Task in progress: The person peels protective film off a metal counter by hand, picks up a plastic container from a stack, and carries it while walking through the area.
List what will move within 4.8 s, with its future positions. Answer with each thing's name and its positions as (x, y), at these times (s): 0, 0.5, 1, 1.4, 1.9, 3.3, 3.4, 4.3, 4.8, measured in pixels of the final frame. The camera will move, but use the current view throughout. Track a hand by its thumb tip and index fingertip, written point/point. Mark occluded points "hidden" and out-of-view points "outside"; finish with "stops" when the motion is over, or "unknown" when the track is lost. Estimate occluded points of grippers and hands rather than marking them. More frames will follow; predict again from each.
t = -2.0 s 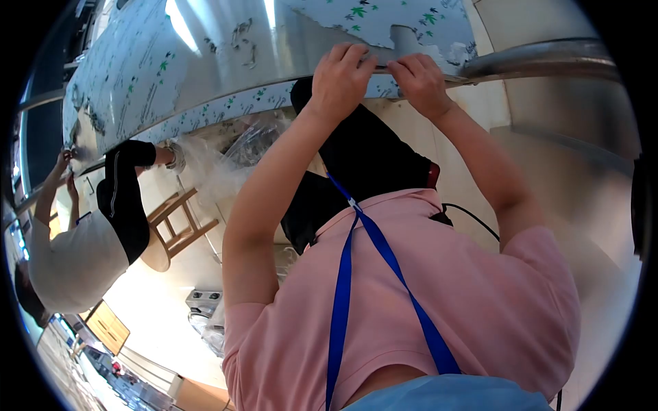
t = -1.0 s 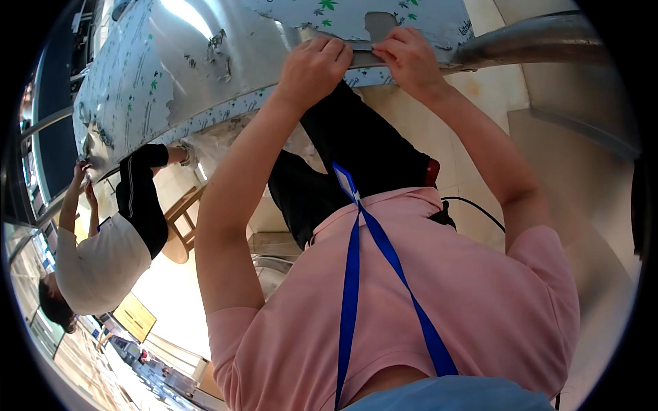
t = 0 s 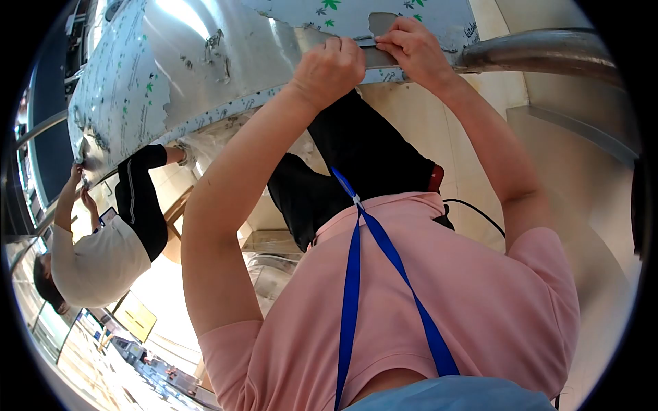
thin metal scraper blade: (367, 42) (367, 44) (363, 48) (366, 44) (366, 41) (341, 39) (339, 38) (368, 38) (369, 35)
left hand: (344, 58)/(346, 50) (340, 57)/(344, 50) (337, 60)/(335, 58) (337, 59)/(335, 57) (343, 57)/(340, 58) (316, 47)/(314, 46) (315, 46)/(312, 45) (344, 51)/(341, 51) (348, 51)/(344, 49)
right hand: (383, 45)/(379, 39) (393, 50)/(389, 44) (389, 65)/(389, 63) (387, 54)/(386, 51) (385, 49)/(387, 48) (360, 51)/(361, 49) (360, 51)/(359, 47) (390, 46)/(391, 45) (390, 42)/(390, 41)

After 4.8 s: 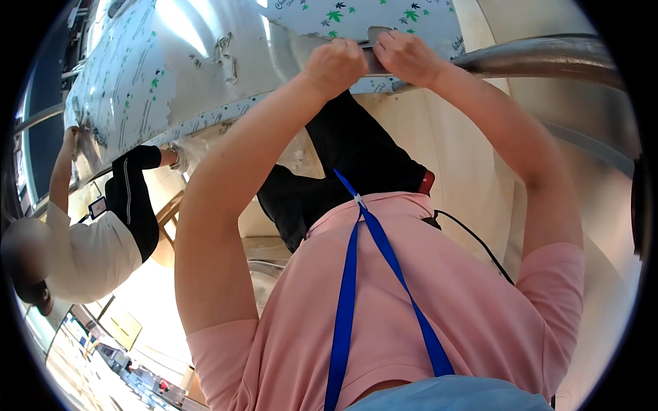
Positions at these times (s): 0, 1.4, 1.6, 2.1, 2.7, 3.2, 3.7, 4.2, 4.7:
thin metal scraper blade: (368, 46) (345, 47) (344, 50) (333, 46) (304, 41) (290, 40) (286, 44) hidden hidden
leaf-printed protective film: (357, 21) (350, 23) (350, 24) (348, 19) (345, 15) (342, 16) (346, 15) (342, 23) (351, 29)
left hand: (348, 60)/(345, 58) (327, 50)/(325, 51) (323, 53)/(322, 54) (316, 51)/(316, 49) (289, 45)/(291, 40) (276, 48)/(276, 47) (264, 52)/(269, 43) (287, 47)/(287, 36) (345, 35)/(341, 32)
right hand: (385, 54)/(386, 52) (364, 51)/(365, 50) (362, 55)/(363, 54) (352, 55)/(352, 52) (323, 54)/(325, 52) (311, 54)/(314, 51) (314, 54)/(314, 51) (357, 34)/(358, 30) (357, 33)/(359, 31)

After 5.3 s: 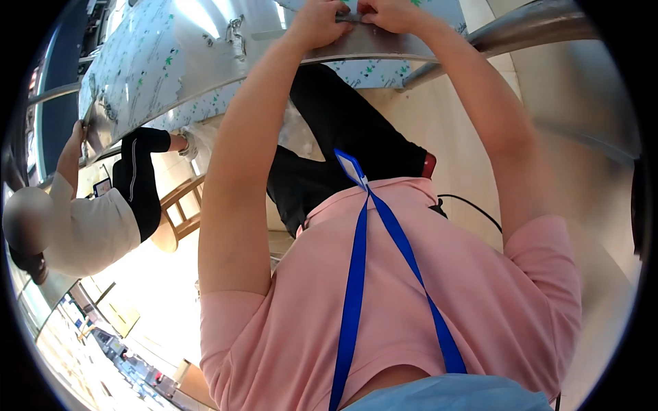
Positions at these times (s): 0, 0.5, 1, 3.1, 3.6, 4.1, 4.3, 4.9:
thin metal scraper blade: (269, 35) (269, 35) (269, 35) (269, 35) (269, 35) (310, 40) (343, 44) (342, 21)
leaf-printed protective film: (352, 14) (353, 9) (354, 8) (332, 0) (346, 0) stops
left hand: (342, 15)/(340, 13) (340, 11)/(337, 10) (342, 9)/(338, 9) outside (197, 38)/(196, 35) (248, 32)/(247, 24) (327, 49)/(333, 40) (241, 25)/(241, 19)
right hand: (363, 15)/(364, 11) (361, 10)/(361, 8) (361, 10)/(361, 6) outside (343, 0)/outside (341, 67)/(331, 54) (372, 54)/(364, 45) (374, 34)/(367, 28)

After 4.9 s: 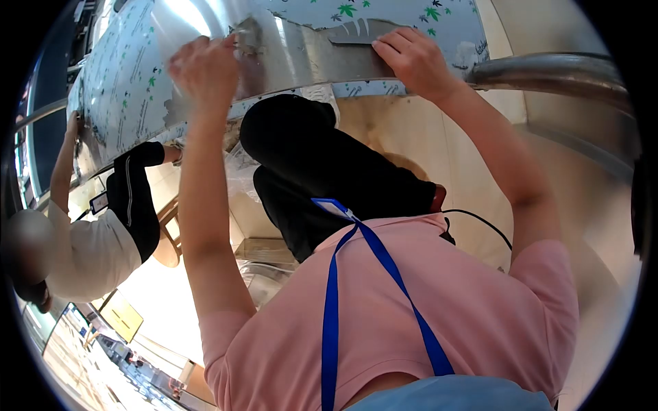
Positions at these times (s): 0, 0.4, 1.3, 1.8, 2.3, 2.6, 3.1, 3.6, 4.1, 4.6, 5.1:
thin metal scraper blade: (352, 41) (357, 42) (358, 25) (356, 29) (357, 31) (355, 27) (360, 39) (359, 36) (358, 35) (349, 28) (353, 33)
left hand: (228, 43)/(227, 35) (335, 51)/(340, 39) (336, 41)/(335, 40) (338, 45)/(338, 42) (337, 48)/(338, 46) (336, 43)/(337, 41) (339, 51)/(340, 48) (338, 50)/(339, 47) (335, 52)/(336, 44) (332, 50)/(331, 47) (330, 49)/(331, 46)
right hand: (387, 53)/(379, 46) (389, 52)/(377, 44) (380, 31)/(369, 25) (382, 34)/(369, 28) (384, 37)/(371, 31) (378, 32)/(373, 29) (384, 43)/(379, 41) (387, 37)/(375, 33) (389, 40)/(383, 34) (383, 32)/(379, 29) (384, 35)/(381, 33)

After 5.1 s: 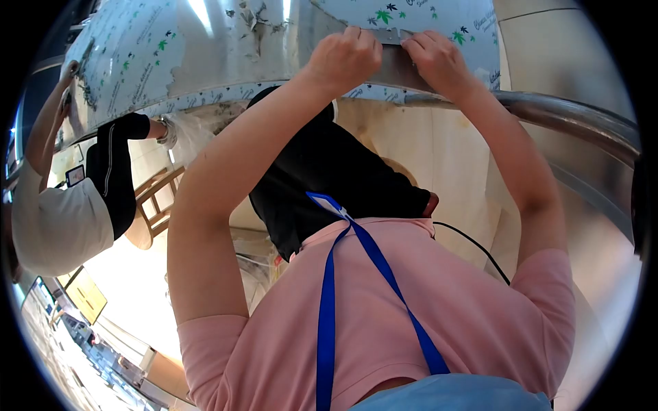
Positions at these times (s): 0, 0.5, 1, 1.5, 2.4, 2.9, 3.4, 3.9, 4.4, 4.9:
thin metal scraper blade: (391, 41) (391, 37) (389, 35) (367, 38) (349, 27) (343, 24) (338, 21) (326, 14) (314, 2) (359, 37)
left hand: (361, 50)/(363, 47) (364, 46)/(365, 43) (360, 45)/(361, 43) (334, 44)/(342, 37) (320, 29)/(326, 24) (312, 26)/(322, 21) (309, 21)/(318, 16) (299, 11)/(310, 7) (287, 1)/outside (330, 39)/(332, 36)
right hand: (414, 49)/(412, 46) (415, 44)/(412, 42) (413, 44)/(412, 42) (394, 51)/(395, 49) (374, 42)/(373, 41) (369, 41)/(368, 39) (361, 37)/(361, 36) (343, 33)/(344, 31) (328, 22)/(328, 18) (382, 56)/(382, 53)

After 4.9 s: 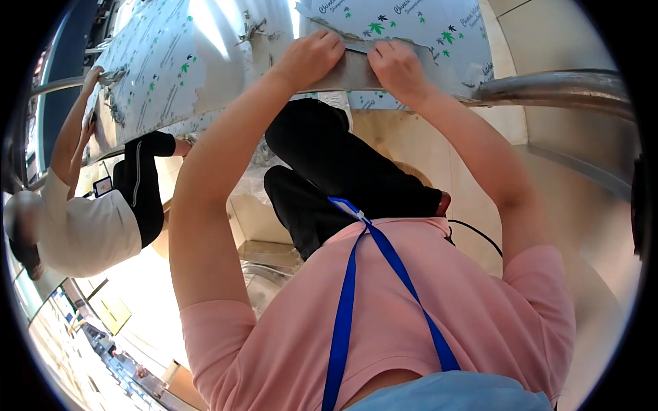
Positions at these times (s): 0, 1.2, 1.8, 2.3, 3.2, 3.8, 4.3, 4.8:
leaf-printed protective film: (378, 24) (364, 25) (353, 25) (352, 23) (347, 24) (349, 26) (352, 29) (359, 32)
left hand: (331, 54)/(333, 51) (338, 36)/(336, 32) (343, 34)/(341, 29) (344, 2)/(340, 1) (334, 27)/(336, 28) (339, 27)/(341, 26) (335, 26)/(337, 24) (347, 26)/(345, 25)
right hand: (378, 63)/(378, 61) (374, 63)/(372, 60) (354, 31)/(360, 31) (354, 7)/(358, 7) (349, 27)/(355, 29) (352, 31)/(361, 28) (353, 28)/(363, 30) (362, 29)/(368, 29)

